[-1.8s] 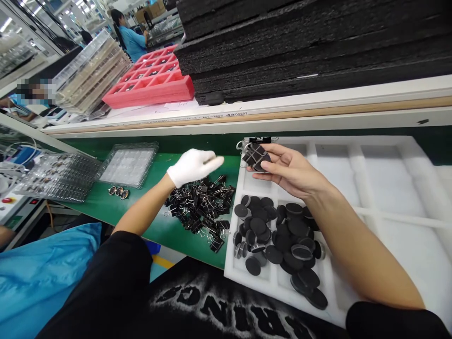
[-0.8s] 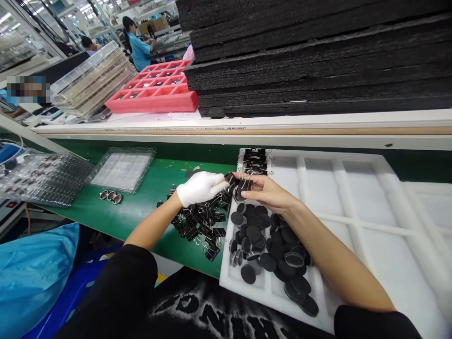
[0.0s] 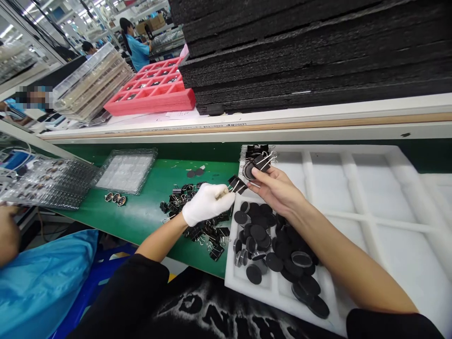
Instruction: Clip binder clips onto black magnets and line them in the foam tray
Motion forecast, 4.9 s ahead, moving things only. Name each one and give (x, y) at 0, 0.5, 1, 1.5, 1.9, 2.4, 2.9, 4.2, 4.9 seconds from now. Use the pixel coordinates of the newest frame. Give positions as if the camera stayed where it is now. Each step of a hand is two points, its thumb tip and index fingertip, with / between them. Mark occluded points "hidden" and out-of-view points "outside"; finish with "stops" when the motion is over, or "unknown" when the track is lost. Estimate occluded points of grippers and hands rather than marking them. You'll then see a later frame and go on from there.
black round magnet with binder clip: (253, 169) (249, 174) (258, 168) (260, 175) (258, 178) stops
black binder clip: (239, 186) (239, 185) (250, 168) (252, 175) (253, 180) (253, 180) (253, 180) hidden hidden
round metal-rimmed part: (122, 200) (122, 200) (122, 200) (122, 200) (122, 200) (121, 204) (143, 204) (190, 205) (225, 198)
black round magnet disc: hidden hidden hidden hidden hidden hidden (273, 214) (229, 214) (235, 196)
left hand: (232, 193)/(215, 200) (234, 191)/(225, 201) (242, 167)/(243, 165) (249, 183)/(240, 173) (196, 176)/(198, 169) (116, 194)/(109, 193) (134, 203)/(137, 199) (181, 201)/(185, 192) (228, 196)/(231, 182)
right hand: (251, 169)/(252, 167) (242, 178)/(246, 172) (266, 172)/(263, 163) (272, 181)/(269, 179) (270, 207)/(273, 201) (280, 217)/(273, 218) (275, 219)/(272, 217) (227, 211)/(233, 206) (232, 199)/(232, 189)

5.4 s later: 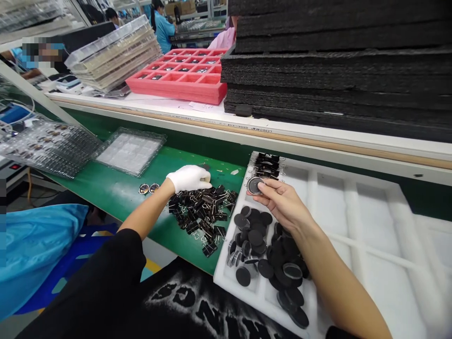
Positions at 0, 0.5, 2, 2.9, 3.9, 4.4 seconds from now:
round metal-rimmed part: (255, 186) (244, 200) (253, 193) (266, 185) (251, 200) (256, 198)
black round magnet disc: (255, 186) (244, 200) (253, 193) (266, 184) (251, 199) (256, 197)
black binder clip: (205, 181) (238, 189) (242, 197) (257, 185) hidden hidden
black binder clip: hidden hidden hidden hidden (243, 191) (236, 198)
left hand: (212, 186)/(206, 187) (226, 179)/(227, 182) (232, 200)/(217, 206) (229, 181)/(224, 191) (238, 199)/(215, 197) (226, 203)/(208, 203)
right hand: (255, 183)/(253, 184) (245, 200)/(242, 196) (252, 192)/(250, 190) (265, 180)/(264, 181) (246, 204)/(238, 203) (251, 201)/(250, 197)

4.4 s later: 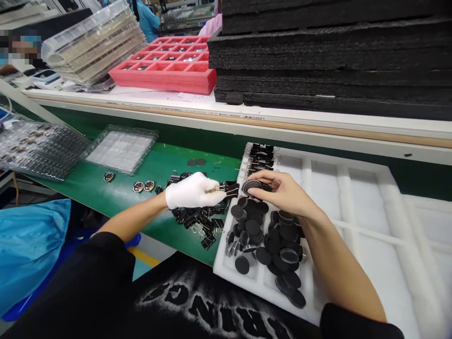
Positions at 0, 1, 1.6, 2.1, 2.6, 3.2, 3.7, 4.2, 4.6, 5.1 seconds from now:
round metal-rimmed part: (251, 187) (259, 187) (260, 172) (257, 181) (258, 188) (258, 188) (258, 188) hidden hidden hidden
round metal-rimmed part: (149, 186) (149, 186) (149, 186) (149, 186) (149, 186) (149, 186) (143, 191) (205, 181) (224, 183) (240, 190)
black round magnet disc: (251, 186) (259, 186) (260, 171) (257, 180) (257, 187) (257, 187) (257, 187) hidden hidden hidden
black binder clip: hidden hidden (267, 173) (264, 182) (264, 189) (264, 189) (264, 189) hidden hidden hidden
black binder clip: (232, 189) (246, 187) (252, 171) (251, 179) (250, 185) (250, 185) (250, 185) hidden hidden hidden
black round magnet disc: hidden hidden hidden hidden hidden hidden (276, 219) (219, 183) (232, 178) (239, 188)
left hand: (222, 194)/(204, 196) (251, 177)/(234, 197) (251, 171)/(244, 176) (247, 187)/(241, 177) (222, 166)/(217, 162) (128, 183)/(125, 181) (148, 193)/(146, 184) (211, 191)/(208, 165) (234, 197)/(234, 160) (246, 207)/(253, 172)
right hand: (246, 190)/(246, 188) (257, 191)/(251, 184) (266, 171)/(263, 169) (265, 188)/(266, 184) (275, 196)/(280, 185) (280, 219)/(277, 218) (279, 218)/(282, 220) (219, 180)/(227, 179) (235, 183)/(237, 182) (236, 189)/(241, 176)

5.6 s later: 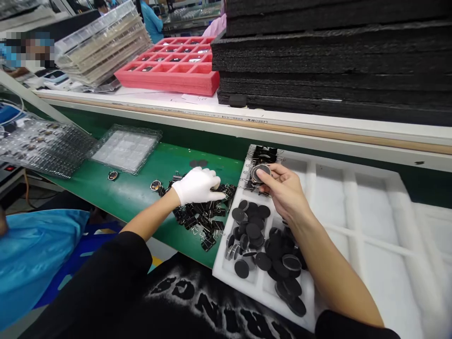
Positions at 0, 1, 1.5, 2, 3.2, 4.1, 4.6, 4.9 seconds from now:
round metal-rimmed part: (262, 173) (251, 200) (270, 175) (222, 166) (197, 161) (191, 161) stops
black round magnet disc: (262, 172) (251, 198) (271, 173) (218, 166) (195, 160) (190, 161) stops
black binder clip: hidden (245, 186) (229, 157) (203, 152) (186, 165) stops
left hand: (221, 193)/(211, 187) (241, 190)/(223, 191) (220, 160)/(206, 171) (199, 149)/(194, 163) (184, 144)/(181, 147) (183, 150)/(181, 145) stops
right hand: (255, 170)/(260, 171) (249, 202)/(246, 193) (272, 173)/(269, 169) (214, 166)/(216, 163) (194, 159)/(193, 157) (186, 162)/(187, 159) stops

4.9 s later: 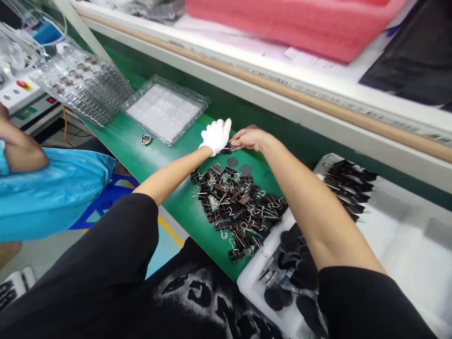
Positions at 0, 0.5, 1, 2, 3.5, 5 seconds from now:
round metal-rimmed part: (234, 144) (214, 130) (206, 139) (213, 147) (244, 161) (417, 196)
black round magnet disc: (234, 144) (214, 130) (206, 139) (214, 147) (244, 161) (419, 194)
black binder clip: (227, 149) (206, 130) (201, 140) (209, 148) (236, 159) (399, 188)
black binder clip: hidden (226, 161) (217, 145) (223, 148) (249, 165) (437, 206)
left hand: (228, 128)/(228, 121) (200, 110)/(204, 135) (193, 121)/(196, 140) (202, 132)/(204, 151) (230, 138)/(225, 155) (227, 134)/(231, 141)
right hand: (228, 143)/(231, 140) (215, 161)/(220, 159) (224, 143)/(216, 149) (223, 119)/(224, 123) (246, 160)/(247, 160) (409, 194)/(417, 200)

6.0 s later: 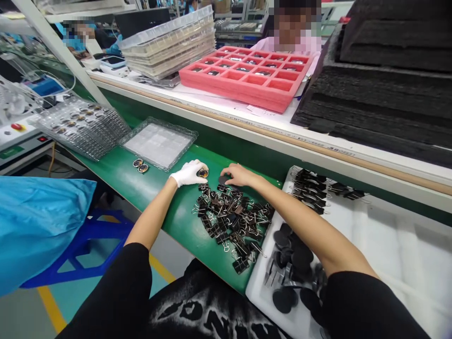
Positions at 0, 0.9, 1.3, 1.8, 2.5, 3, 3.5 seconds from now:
round metal-rimmed part: (202, 172) (211, 171) (207, 167) (206, 170) (210, 172) stops
black round magnet disc: (223, 179) (210, 170) (207, 167) (206, 170) (209, 171) stops
black binder clip: hidden (224, 189) (222, 181) (220, 173) stops
left hand: (206, 182)/(206, 172) (217, 178)/(213, 170) (209, 175)/(214, 160) (210, 177)/(210, 170) (213, 179)/(216, 172) (218, 179)/(219, 171) (215, 180)/(216, 165)
right hand: (226, 184)/(222, 177) (218, 190)/(226, 188) unknown

